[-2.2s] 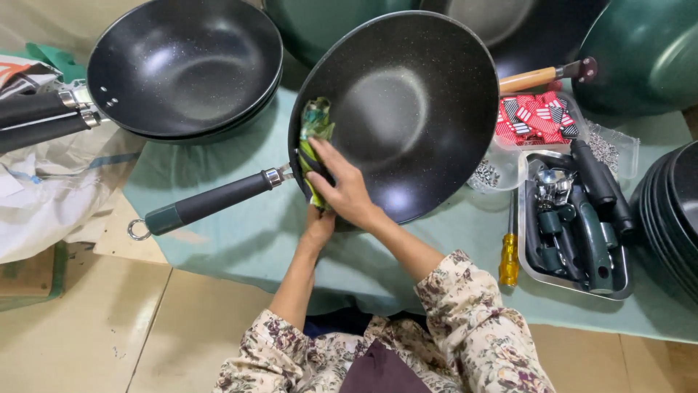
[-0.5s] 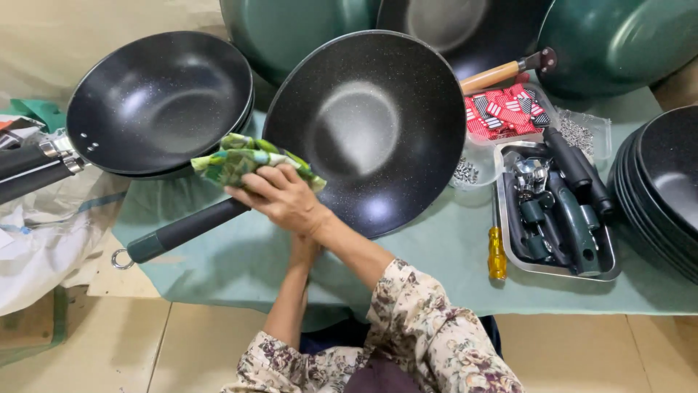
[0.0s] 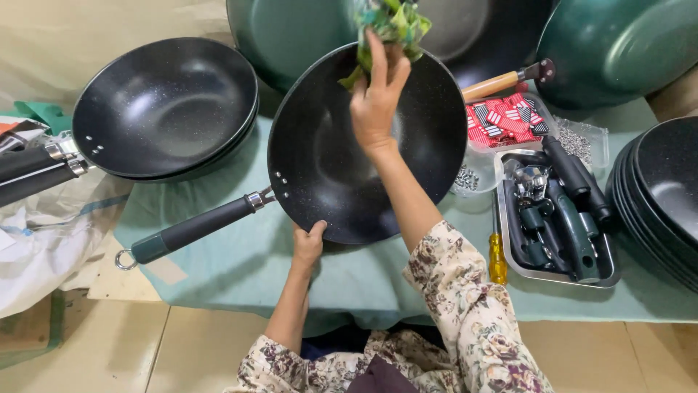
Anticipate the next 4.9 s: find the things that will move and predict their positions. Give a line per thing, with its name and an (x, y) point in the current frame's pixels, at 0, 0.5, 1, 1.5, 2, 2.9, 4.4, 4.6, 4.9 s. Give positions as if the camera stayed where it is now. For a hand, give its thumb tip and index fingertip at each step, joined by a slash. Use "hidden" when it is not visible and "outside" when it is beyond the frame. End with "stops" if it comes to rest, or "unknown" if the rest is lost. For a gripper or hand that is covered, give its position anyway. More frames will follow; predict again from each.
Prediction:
black wok with black and green handle: (366, 143) (372, 141) (362, 122) (362, 122) (361, 121) (366, 121) stops
green patterned cloth: (389, 31) (418, 65) (396, 70) (382, 142) (320, 173) (395, 99) (314, 141) (325, 139) (370, 63)
left hand: (323, 222)/(308, 205) (320, 215)/(315, 207) (316, 200)/(304, 178) (312, 201)/(300, 181) (311, 199)/(302, 178) (315, 204)/(304, 181) (315, 204)/(303, 184) (314, 204)/(303, 183) (312, 198)/(311, 190)
right hand: (368, 77)/(370, 36) (404, 88)/(385, 71) (386, 104)/(373, 75) (377, 165)/(363, 164) (323, 202)/(308, 187) (375, 136)/(380, 106) (319, 185)/(309, 162) (331, 173)/(319, 157) (357, 101)/(370, 72)

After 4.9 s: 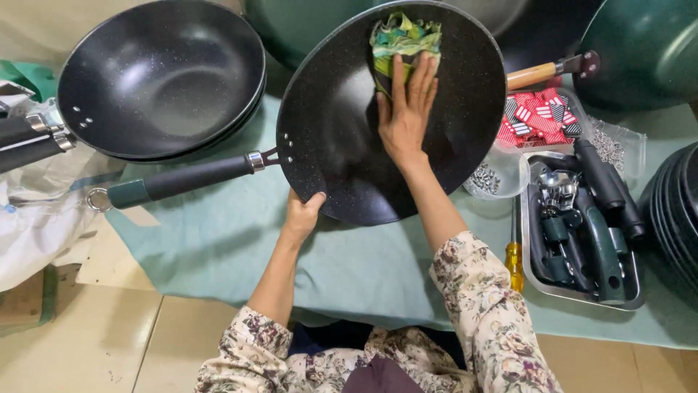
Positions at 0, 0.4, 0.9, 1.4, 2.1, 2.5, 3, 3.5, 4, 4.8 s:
black wok with black and green handle: (390, 112) (395, 118) (392, 117) (388, 117) (344, 118) (206, 85) (136, 74) (147, 76) (152, 75) (152, 79)
green patterned cloth: (405, 49) (338, 76) (346, 149) (444, 211) (469, 237) stops
left hand: (321, 192)/(321, 182) (321, 194)/(320, 178) (321, 199)/(311, 176) (320, 199)/(308, 172) (293, 217)/(276, 189) (165, 170)/(145, 159) (84, 131)/(96, 135) (98, 130)/(99, 129) (83, 136)/(78, 137) (135, 128)/(130, 122)
right hand: (381, 89)/(399, 59) (340, 88)/(318, 81) (364, 188)/(343, 176) (454, 242)/(440, 236) (426, 220)/(455, 188) (324, 162)/(349, 109) (228, 150)/(212, 98) (233, 142)/(209, 93) (246, 145)/(216, 112) (312, 157)/(300, 128)

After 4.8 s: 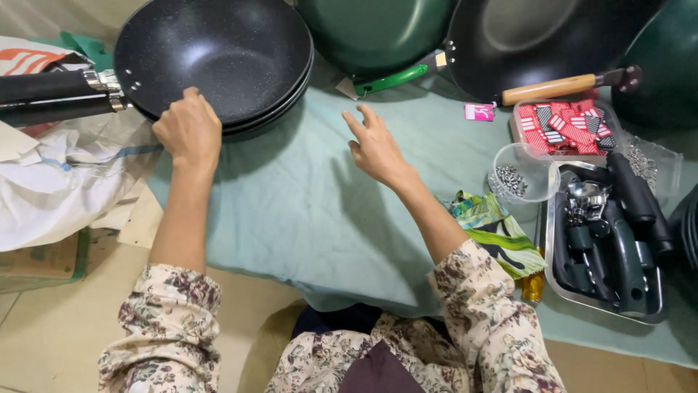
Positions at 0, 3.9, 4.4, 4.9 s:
black wok with black and green handle: (213, 57) (232, 65) stops
handleless green wok with black speckled interior: hidden outside outside (544, 148)
left hand: (197, 101)/(191, 96) outside (616, 147)/(606, 134) (417, 176)/(408, 168)
right hand: (354, 144)/(346, 114) outside outside (653, 147)/(639, 135)

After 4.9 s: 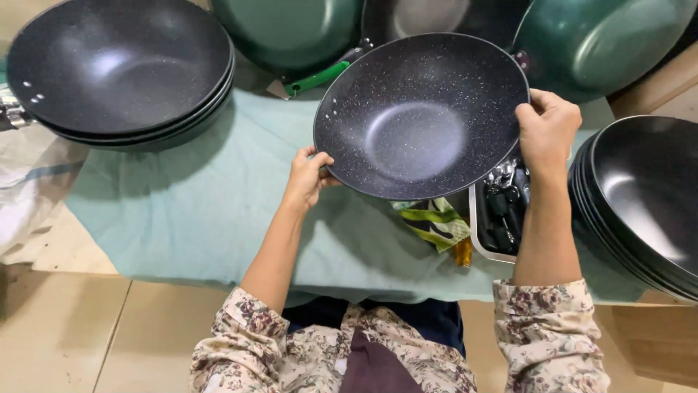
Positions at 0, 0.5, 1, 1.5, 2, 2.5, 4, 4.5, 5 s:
handleless green wok with black speckled interior: (421, 116) (407, 122) (398, 126) (327, 102) (313, 102) (346, 117) (350, 146) (349, 145) (345, 139)
left hand: (329, 158)/(321, 151) (324, 170)/(312, 151) (350, 188)/(341, 194) (214, 126)/(242, 128) (214, 119)/(243, 122) (256, 127)/(270, 129) (276, 195)/(270, 187) (344, 219)/(357, 228) (340, 213)/(355, 217)
right hand: (524, 111)/(513, 102) (501, 106)/(506, 114) (494, 70)/(482, 100) (423, 157)/(429, 139) (400, 161)/(392, 155) (422, 180)/(421, 170) (424, 184)/(425, 173) (423, 181)/(424, 166) (456, 195)/(451, 181)

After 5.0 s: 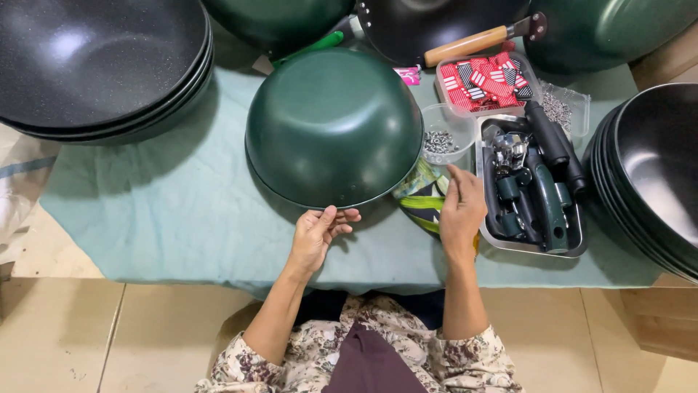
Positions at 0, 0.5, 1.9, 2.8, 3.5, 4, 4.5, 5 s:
green patterned cloth: (424, 199) (424, 199) (395, 230) (392, 228) (392, 225) (384, 229) (381, 226) (374, 229)
left hand: (334, 207)/(349, 210) (328, 203)/(344, 206) (319, 194)/(331, 198) (319, 193)/(332, 197) (319, 194)/(332, 197) (320, 196)/(332, 199) (323, 202)/(334, 206) (323, 202)/(334, 205)
right hand: (456, 180)/(450, 166) (447, 157)/(458, 160) (409, 226)/(415, 210) (415, 221)/(400, 217) (400, 212)/(408, 193) (399, 238)/(391, 225) (397, 225)/(394, 213) (389, 241)/(386, 231)

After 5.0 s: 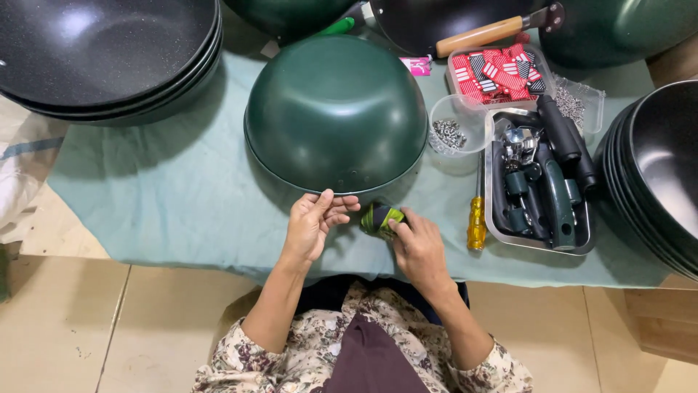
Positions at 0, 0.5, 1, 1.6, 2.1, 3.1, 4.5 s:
green patterned cloth: (381, 219) (379, 215) (368, 218) (360, 217) (362, 211) stops
shiny metal handle bracket: hidden hidden hidden hidden hidden (515, 152) (334, 106)
left hand: (330, 190)/(340, 194) (328, 192)/(337, 196) (333, 199)/(341, 202) (329, 200)/(335, 206) (354, 209)/(365, 215) (494, 163)/(506, 150) (361, 119)/(380, 107)
right hand: (394, 232)/(392, 222) (392, 226)/(397, 209) (361, 210)/(368, 203) (363, 208)/(368, 207) (408, 204)/(409, 194) (537, 160)/(541, 161) (441, 108)/(420, 102)

